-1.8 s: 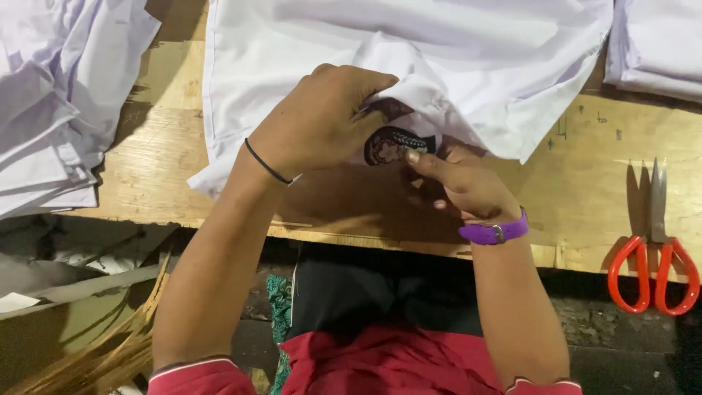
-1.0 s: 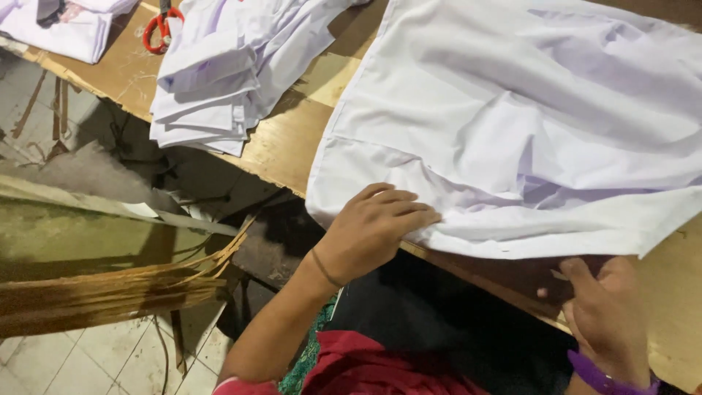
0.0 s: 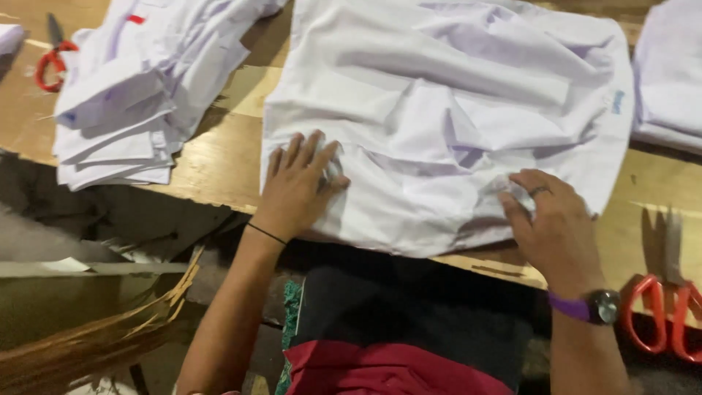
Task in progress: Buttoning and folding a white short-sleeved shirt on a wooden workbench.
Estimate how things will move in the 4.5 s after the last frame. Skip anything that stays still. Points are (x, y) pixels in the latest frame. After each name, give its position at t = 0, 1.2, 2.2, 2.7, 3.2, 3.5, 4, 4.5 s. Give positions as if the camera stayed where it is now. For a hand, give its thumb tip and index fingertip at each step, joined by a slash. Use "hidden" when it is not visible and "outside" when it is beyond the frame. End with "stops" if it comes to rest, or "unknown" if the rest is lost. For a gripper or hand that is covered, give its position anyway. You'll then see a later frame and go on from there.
white short-sleeved shirt: (444, 121) (414, 135) (437, 121) (435, 125) (435, 136) (433, 138) (450, 142) (432, 135)
left hand: (344, 182)/(334, 144) (282, 246)/(302, 237) (299, 129)/(289, 127) (301, 150)/(294, 132) (292, 101)/(288, 90) (322, 25)/(312, 13) (346, 4)/(336, 2) (294, 12)/outside
right hand: (507, 197)/(517, 177) (515, 293)/(540, 247) (566, 195)/(569, 191) (575, 239)/(588, 218) (625, 232)/(629, 177) (673, 78)/(664, 82) (630, 47)/(629, 39) (692, 74)/(700, 57)

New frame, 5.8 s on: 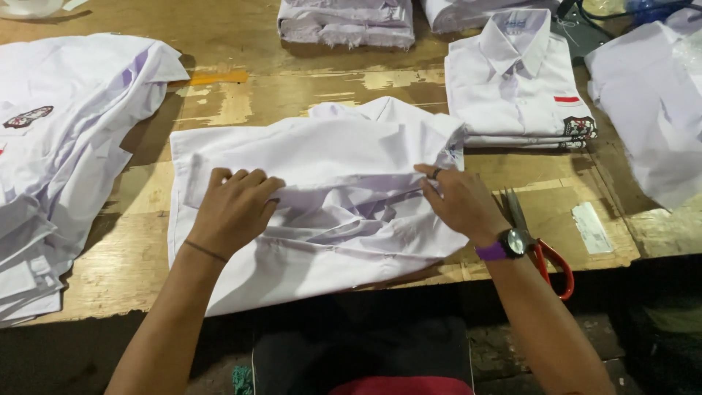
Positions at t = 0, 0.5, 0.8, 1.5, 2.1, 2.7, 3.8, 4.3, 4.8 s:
white short-sleeved shirt: (324, 203) (319, 208) (321, 212) (310, 214) (307, 200) (330, 213) (366, 197) (349, 130) (296, 122)
red-handled scissors: (531, 244) (526, 244) (527, 244) (521, 216) stops
left hand: (272, 205)/(277, 189) (223, 265)/(221, 240) (228, 253)/(221, 228) (179, 235)/(178, 228) (186, 219)/(196, 215) (426, 134)/(435, 111) (361, 72)/(364, 66) outside outside/(60, 17)
right hand: (424, 184)/(419, 168) (536, 263)/(549, 247) (520, 269)/(539, 261) (490, 261)/(498, 241) (457, 214)/(460, 200) (492, 224)/(496, 199) (531, 189)/(529, 182) unknown

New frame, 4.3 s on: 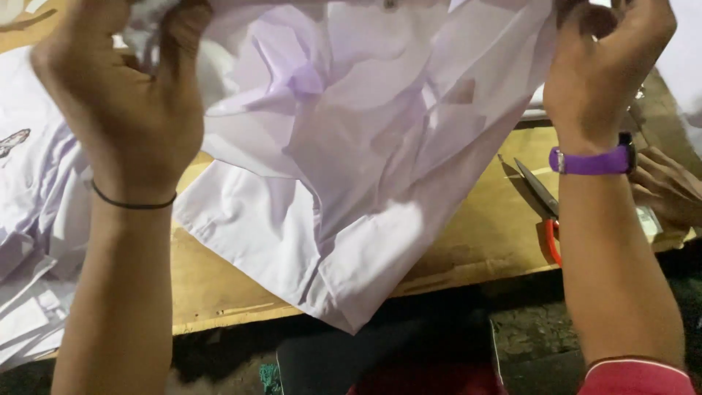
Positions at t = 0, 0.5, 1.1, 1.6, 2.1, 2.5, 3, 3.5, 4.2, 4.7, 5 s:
white short-sleeved shirt: (351, 143) (284, 142) (335, 228) (343, 223) (378, 281) (413, 360) (371, 250) (365, 238) (365, 237) (363, 237) (363, 244)
left hand: outside outside (267, 234)/(278, 180) (309, 222)/(319, 206) (143, 335)/(111, 320) outside/(75, 351) (248, 180)/(256, 129) (276, 145)/(281, 139) (336, 163)/(332, 133) (443, 339)/(418, 312) (443, 362)/(435, 340)

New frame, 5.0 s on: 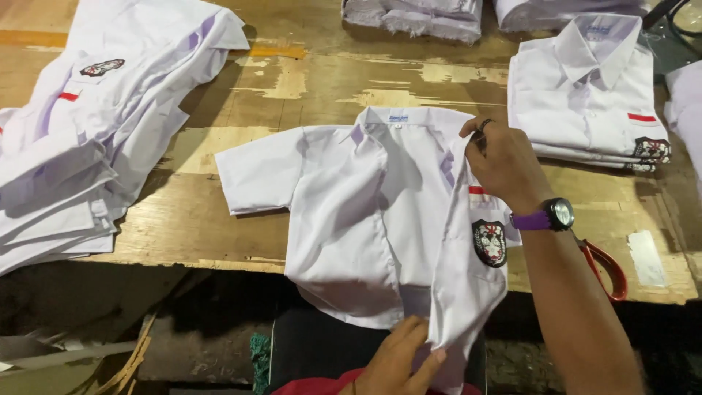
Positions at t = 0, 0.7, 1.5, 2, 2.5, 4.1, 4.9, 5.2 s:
white short-sleeved shirt: (389, 230) (396, 234) (391, 234) (389, 227) (401, 186) (388, 178) (387, 164) (387, 170)
left hand: (442, 354)/(436, 335) (377, 323)/(373, 321) (357, 324)/(355, 324) (284, 169)/(277, 145) (307, 55)/(301, 51) (294, 305)/(298, 299) (322, 300)/(319, 285) (316, 300)/(315, 278)
right hand: (478, 144)/(467, 142) (409, 146)/(400, 129) (389, 141)/(393, 128) (475, 162)/(485, 170) (479, 50)/(488, 54) unknown

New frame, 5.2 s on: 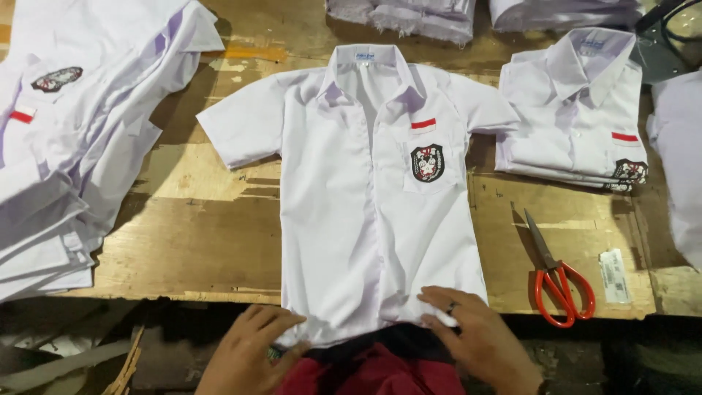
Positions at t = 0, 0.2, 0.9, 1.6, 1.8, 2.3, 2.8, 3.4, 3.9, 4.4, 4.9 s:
white short-sleeved shirt: (376, 197) (377, 196) (371, 182) (373, 174) (372, 179) (376, 179) (376, 179) (377, 179) (375, 176) (375, 174) (376, 182)
left hand: (306, 338)/(305, 314) (298, 210)/(300, 192) (363, 99)/(357, 92) (367, 90)/(364, 86) (364, 92)/(364, 79) (367, 93)/(367, 73) (366, 95)/(367, 75) (377, 123)/(368, 87) (361, 97)/(367, 82) (347, 81)/(340, 48) (363, 83)/(355, 59)
right hand: (422, 316)/(416, 294) (432, 196)/(427, 188) (375, 89)/(382, 87) (382, 80)/(395, 67) (386, 84)/(387, 73) (383, 80)/(385, 66) (376, 82)/(371, 67) (374, 77)/(372, 75) (379, 84)/(377, 78) (402, 81)/(398, 73) (405, 82)/(396, 81)

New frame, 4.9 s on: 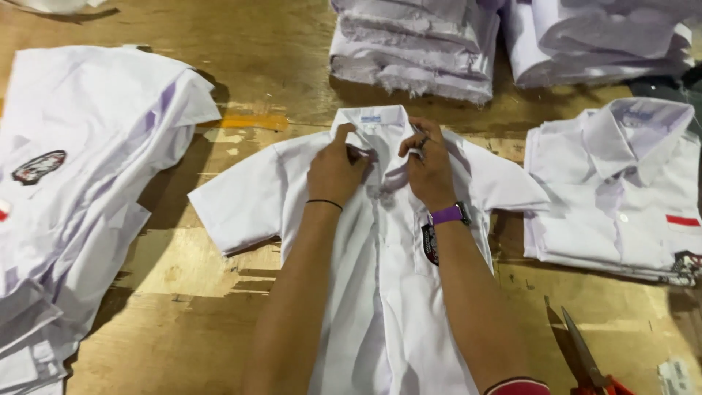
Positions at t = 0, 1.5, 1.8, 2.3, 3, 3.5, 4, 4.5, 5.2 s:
left hand: (369, 156)/(359, 130) (369, 146)/(361, 118) (368, 150)/(371, 146) (353, 144)/(355, 149) (345, 166)/(345, 153) (348, 157)/(349, 148) (354, 163)/(343, 109) (364, 178)/(357, 175) (368, 201)/(373, 189)
right hand: (416, 154)/(406, 154) (381, 150)/(381, 155) (380, 150)/(378, 158) (362, 163)/(368, 148) (360, 154)/(359, 150) (359, 154)/(366, 155) (407, 156)/(401, 130) (390, 144)/(385, 136) (384, 194)/(391, 198)

